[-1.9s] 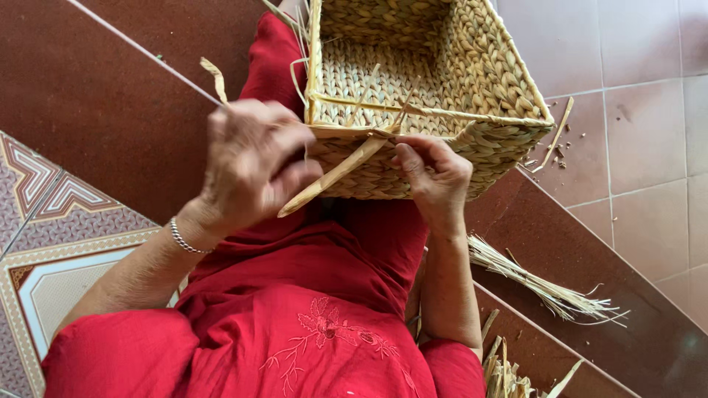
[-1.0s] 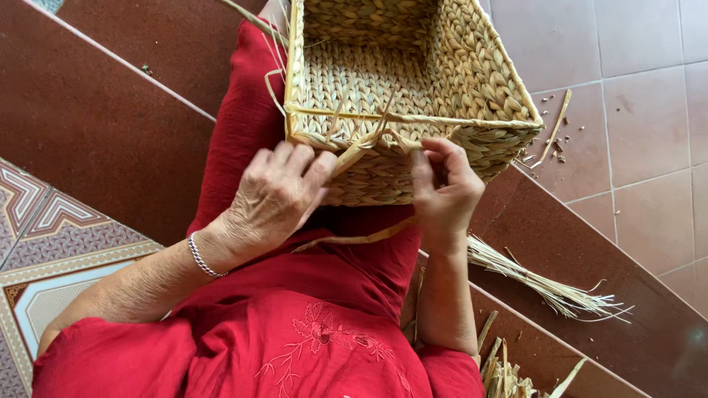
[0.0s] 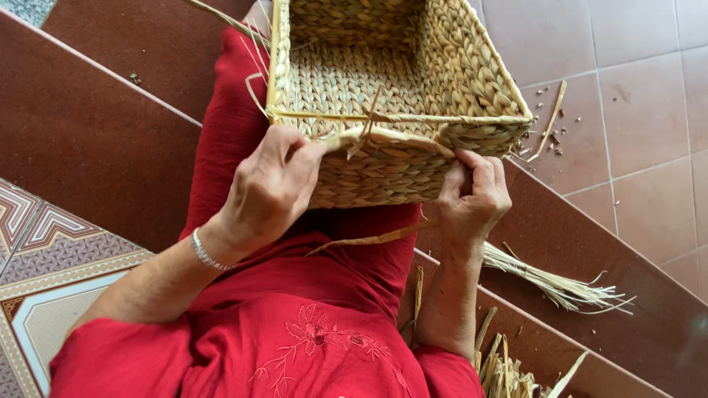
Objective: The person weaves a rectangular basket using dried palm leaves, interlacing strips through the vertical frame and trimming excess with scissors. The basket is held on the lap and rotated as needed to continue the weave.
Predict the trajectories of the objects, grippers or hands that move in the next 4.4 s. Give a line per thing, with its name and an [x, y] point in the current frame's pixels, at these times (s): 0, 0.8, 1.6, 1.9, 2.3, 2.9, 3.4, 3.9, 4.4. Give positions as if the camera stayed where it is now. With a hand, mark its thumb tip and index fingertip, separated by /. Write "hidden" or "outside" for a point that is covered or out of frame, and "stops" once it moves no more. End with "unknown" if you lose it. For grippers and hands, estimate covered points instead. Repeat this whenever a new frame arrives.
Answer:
rectangular woven basket: [385, 99] [382, 98] [381, 93] [373, 100] [340, 117] [349, 113] [356, 109] [367, 101] [367, 102]
dark metal scissors: hidden [425, 325] [425, 325] [425, 325] [425, 325] [404, 323] [447, 332] [504, 207] [488, 192]
long dried leaf strip: [426, 144] [481, 185] [523, 240] [456, 238] [433, 208] stops
left hand: [318, 154]/[328, 137] [340, 156]/[346, 140] [301, 126]/[301, 107] [411, 97]/[413, 84] [402, 113]/[397, 116] unknown
right hand: [461, 161]/[463, 149] [508, 193]/[504, 198] [528, 220]/[519, 216] [472, 206]/[471, 203] [479, 259]/[477, 256] [389, 330]/[400, 333] [431, 329]/[445, 328] [446, 249]/[497, 203] [443, 225]/[483, 183]

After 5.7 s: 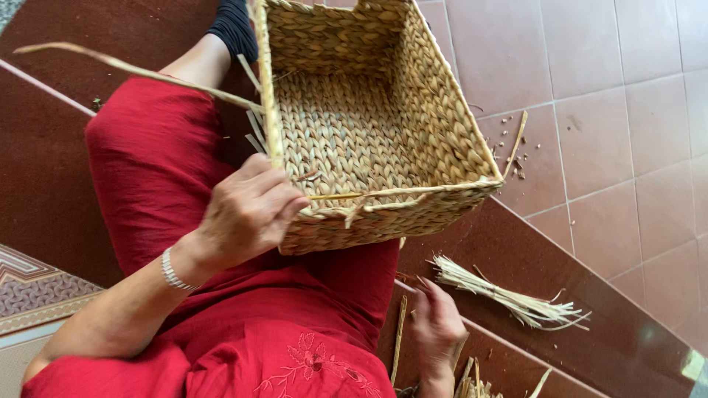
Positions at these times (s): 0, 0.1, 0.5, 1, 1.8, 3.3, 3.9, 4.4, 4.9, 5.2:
rectangular woven basket: [365, 133] [374, 129] [397, 108] [404, 100] [437, 113] [348, 121] [301, 138] [304, 145] [354, 118] [359, 120]
dark metal scissors: hidden hidden hidden hidden hidden hidden [404, 396] [409, 390] [444, 375] [419, 246]
left hand: [307, 200]/[296, 201] [327, 189]/[312, 192] [433, 158]/[422, 151] [390, 177]/[403, 166] [337, 65]/[315, 55] [240, 120]/[225, 86] [280, 92]/[287, 93] [272, 83]/[275, 84] [317, 77]/[318, 77] [323, 90]/[329, 89]
right hand: [420, 290]/[430, 279] [390, 272]/[397, 261] [394, 182]/[427, 166] [486, 163]/[526, 157] [573, 179]/[566, 176] [466, 152]/[488, 138] [490, 343]/[487, 337] [384, 379]/[398, 388] [437, 361]/[465, 361] [396, 272]/[430, 236]

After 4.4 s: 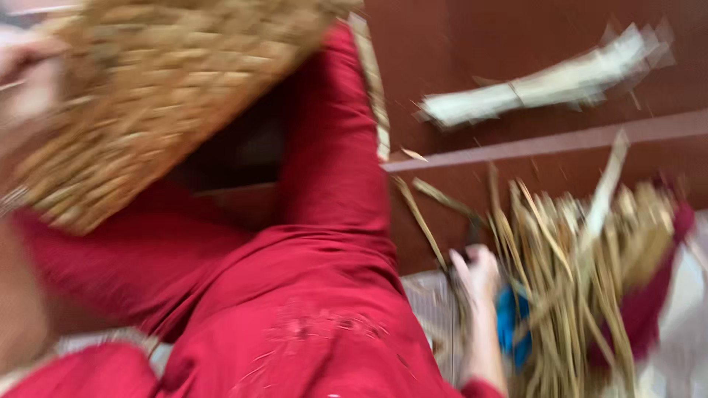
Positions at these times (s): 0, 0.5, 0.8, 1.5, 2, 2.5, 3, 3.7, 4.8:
rectangular woven basket: [177, 94] [192, 17] [199, 15] [200, 9] [137, 17] [167, 47] [162, 54] [148, 51] [143, 60]
dark metal scissors: [472, 241] [506, 208] [364, 112] [200, 54] [250, 32] [359, 44] [349, 82] [357, 46] outside
left hand: [66, 55]/[71, 52] [105, 4]/[111, 2] [130, 13]/[136, 5] [158, 8]/[155, 14] [130, 103]/[142, 100] [239, 72]/[213, 17] [220, 18]/[221, 19] outside outside
right hand: [447, 243]/[466, 242] [496, 198]/[528, 180] [376, 151]/[383, 88] [248, 77]/[202, 20] [285, 67]/[280, 4] [369, 69]/[377, 29] [351, 107]/[357, 70] [377, 62]/[349, 42] outside

